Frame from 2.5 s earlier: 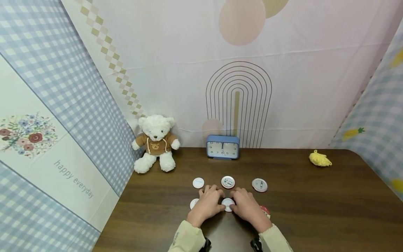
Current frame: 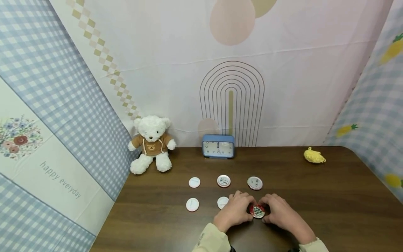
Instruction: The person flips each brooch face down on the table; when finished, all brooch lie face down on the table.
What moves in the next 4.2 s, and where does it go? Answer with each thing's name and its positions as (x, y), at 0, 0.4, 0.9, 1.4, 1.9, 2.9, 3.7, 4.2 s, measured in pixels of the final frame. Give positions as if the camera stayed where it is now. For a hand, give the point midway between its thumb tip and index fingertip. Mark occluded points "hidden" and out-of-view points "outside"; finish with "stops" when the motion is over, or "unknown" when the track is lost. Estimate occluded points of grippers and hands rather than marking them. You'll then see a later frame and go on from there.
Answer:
left hand: (255, 211) (256, 210) (258, 209) (258, 208) (257, 208) (260, 205) (261, 205) (253, 193)
right hand: (261, 214) (261, 213) (264, 214) (264, 212) (265, 210) (264, 207) (264, 203) (264, 182)

